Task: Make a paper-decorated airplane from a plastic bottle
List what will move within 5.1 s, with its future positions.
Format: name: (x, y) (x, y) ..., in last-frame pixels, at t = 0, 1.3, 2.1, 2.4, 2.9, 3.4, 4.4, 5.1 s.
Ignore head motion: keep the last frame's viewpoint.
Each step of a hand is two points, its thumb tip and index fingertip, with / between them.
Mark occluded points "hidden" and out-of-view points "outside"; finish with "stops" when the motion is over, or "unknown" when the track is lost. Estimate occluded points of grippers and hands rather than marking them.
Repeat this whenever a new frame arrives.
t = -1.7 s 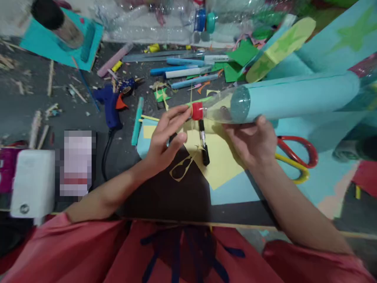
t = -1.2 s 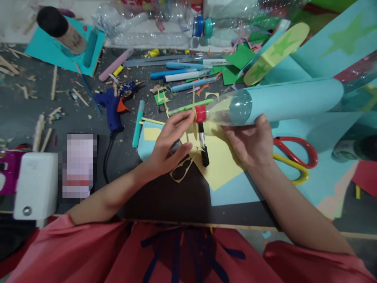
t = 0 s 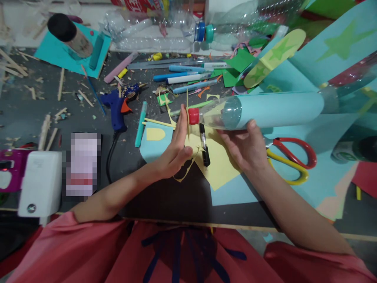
plastic bottle wrapped in blue paper with red cap: (259, 111) (268, 113) (276, 115) (276, 118) (252, 113) (244, 117) stops
yellow paper propeller: (187, 115) (184, 117) (187, 110) (188, 111) (180, 125) (183, 126) stops
left hand: (188, 153)/(185, 107) (169, 139)/(169, 101) (170, 133)/(189, 109) (174, 124)/(192, 110) (182, 123)/(191, 118) (186, 123)/(193, 118) stops
right hand: (248, 118)/(233, 118) (238, 127)/(243, 109) (240, 130)/(247, 110) (236, 134)/(244, 110) (241, 124)/(227, 127) (240, 120)/(217, 118) (244, 120)/(218, 119) (243, 119)/(216, 118)

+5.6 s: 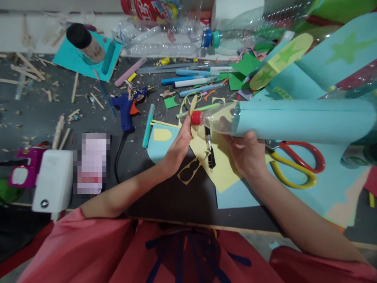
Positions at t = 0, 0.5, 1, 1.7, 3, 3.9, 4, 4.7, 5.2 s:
plastic bottle wrapped in blue paper with red cap: (276, 120) (273, 130) (274, 129) (262, 118) (220, 83) (198, 80) (201, 83) (200, 76) (197, 77)
yellow paper propeller: (192, 112) (191, 115) (194, 114) (184, 127) hidden (195, 141) (197, 144) (200, 140) (200, 138)
left hand: (187, 126)/(198, 113) (190, 126)/(198, 113) (190, 126)/(193, 107) (199, 132)/(188, 113) (208, 146)/(195, 111) (197, 126)/(184, 104) (199, 130)/(186, 109) (197, 139)/(200, 132) (199, 139)/(196, 132)
right hand: (248, 132)/(245, 111) (225, 141)/(237, 121) (233, 140)/(231, 124) (245, 132)/(230, 114) (219, 102)/(212, 102) (196, 151)/(200, 136) (196, 146)/(199, 139) (203, 141)/(210, 144) (207, 137)/(211, 141)

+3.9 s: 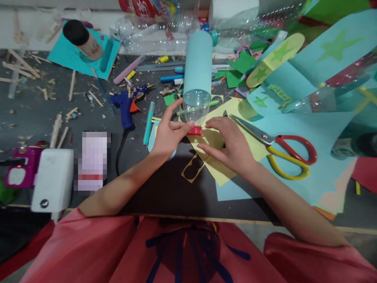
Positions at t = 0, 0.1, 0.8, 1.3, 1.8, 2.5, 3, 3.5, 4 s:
plastic bottle wrapped in blue paper with red cap: (198, 77) (201, 80) (201, 74) (198, 74) (200, 73) (203, 74) (204, 74) (205, 74) (206, 76)
yellow paper propeller: (195, 137) (197, 140) (200, 136) (200, 134) (204, 131) (203, 132) (205, 132) (205, 133) (201, 136)
left hand: (198, 121)/(184, 102) (200, 126)/(186, 106) (197, 136)/(200, 128) (199, 136)/(197, 128) (203, 133)/(195, 124) (202, 133)/(196, 125) (202, 132)/(197, 127) (204, 135)/(196, 127) (199, 135)/(194, 130)
right hand: (197, 146)/(201, 132) (197, 142)/(199, 135) (203, 136)/(209, 139) (207, 133)/(211, 137) (211, 129)/(214, 132) (210, 131)/(212, 129) (211, 131)/(214, 133) (210, 132)/(213, 133) (206, 133)/(208, 134)

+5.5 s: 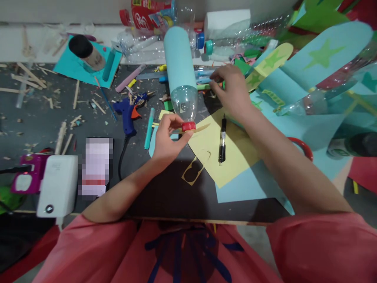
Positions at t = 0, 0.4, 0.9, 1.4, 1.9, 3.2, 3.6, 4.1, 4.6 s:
plastic bottle wrapped in blue paper with red cap: (181, 73) (198, 83) (198, 84) (198, 69) (201, 66) stops
yellow paper propeller: (190, 131) (197, 141) (196, 141) (191, 129) (193, 125) stops
black pen: (223, 139) (223, 139) (223, 139) (245, 135) (252, 120) stops
yellow paper sheet: (227, 148) (227, 148) (227, 148) (227, 148) (224, 140) (213, 182) (230, 167) (232, 174) (232, 174)
folded light blue paper wing with yellow struts: (154, 143) (154, 143) (154, 143) (154, 143) (154, 143) (154, 143) (166, 144) (168, 138) (197, 143)
left hand: (189, 133)/(181, 125) (193, 141)/(191, 137) (191, 138)/(197, 128) (182, 129)/(193, 123) (183, 138)/(194, 131) (193, 171)/(196, 173) (160, 134)/(166, 127) (163, 131)/(161, 126) (199, 151)/(187, 139)
right hand: (207, 83)/(207, 84) (257, 131)/(254, 125) (228, 153)/(218, 141) (245, 144)/(236, 144) (217, 184)/(216, 150) (220, 160)/(215, 143) (243, 140)/(233, 131) (225, 140)/(219, 134) (207, 144)/(211, 139)

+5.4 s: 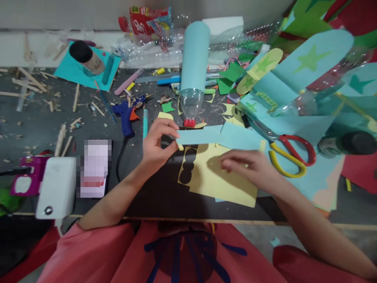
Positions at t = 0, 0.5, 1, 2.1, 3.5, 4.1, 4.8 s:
plastic bottle wrapped in blue paper with red cap: (194, 72) (194, 72) (194, 72) (196, 129) (195, 137) stops
yellow paper propeller: (191, 127) (191, 127) (191, 127) (198, 179) (196, 186) stops
folded light blue paper wing with yellow struts: (219, 135) (234, 144) (225, 153) stops
small yellow paper tail fin: (166, 116) (166, 116) hidden (166, 118) (183, 88) (197, 90) (199, 96)
left hand: (183, 137)/(173, 140) (180, 138)/(187, 133) (185, 98)/(180, 86) (168, 119)/(173, 116) (188, 86)/(180, 79) (198, 99)/(196, 85) (196, 101)/(194, 87)
right hand: (220, 161)/(219, 166) (222, 158)/(231, 170) (206, 88)/(209, 83) (190, 132)/(203, 104) (187, 136)/(180, 116) (195, 120)/(187, 104) (195, 120)/(189, 95)

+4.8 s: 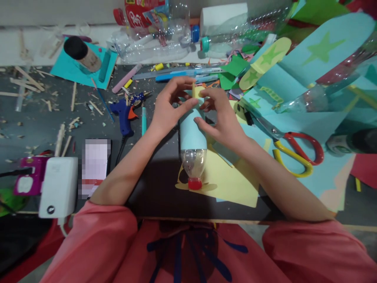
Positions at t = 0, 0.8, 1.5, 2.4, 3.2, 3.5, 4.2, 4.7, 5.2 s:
left hand: (196, 98)/(194, 83) (186, 86)/(188, 82) (180, 95)/(180, 88) (184, 104)/(188, 97) (185, 111)/(195, 104) (185, 111)/(195, 104) (185, 110)/(193, 111) (185, 112)/(192, 111) (184, 111)/(192, 107)
right hand: (195, 119)/(189, 92) (194, 119)/(190, 99) (195, 120)/(193, 104) (196, 121)/(193, 103) (195, 120)/(193, 104) (196, 121)/(191, 103) (196, 120)/(186, 103) (194, 120)/(186, 99) (195, 120)/(188, 104)

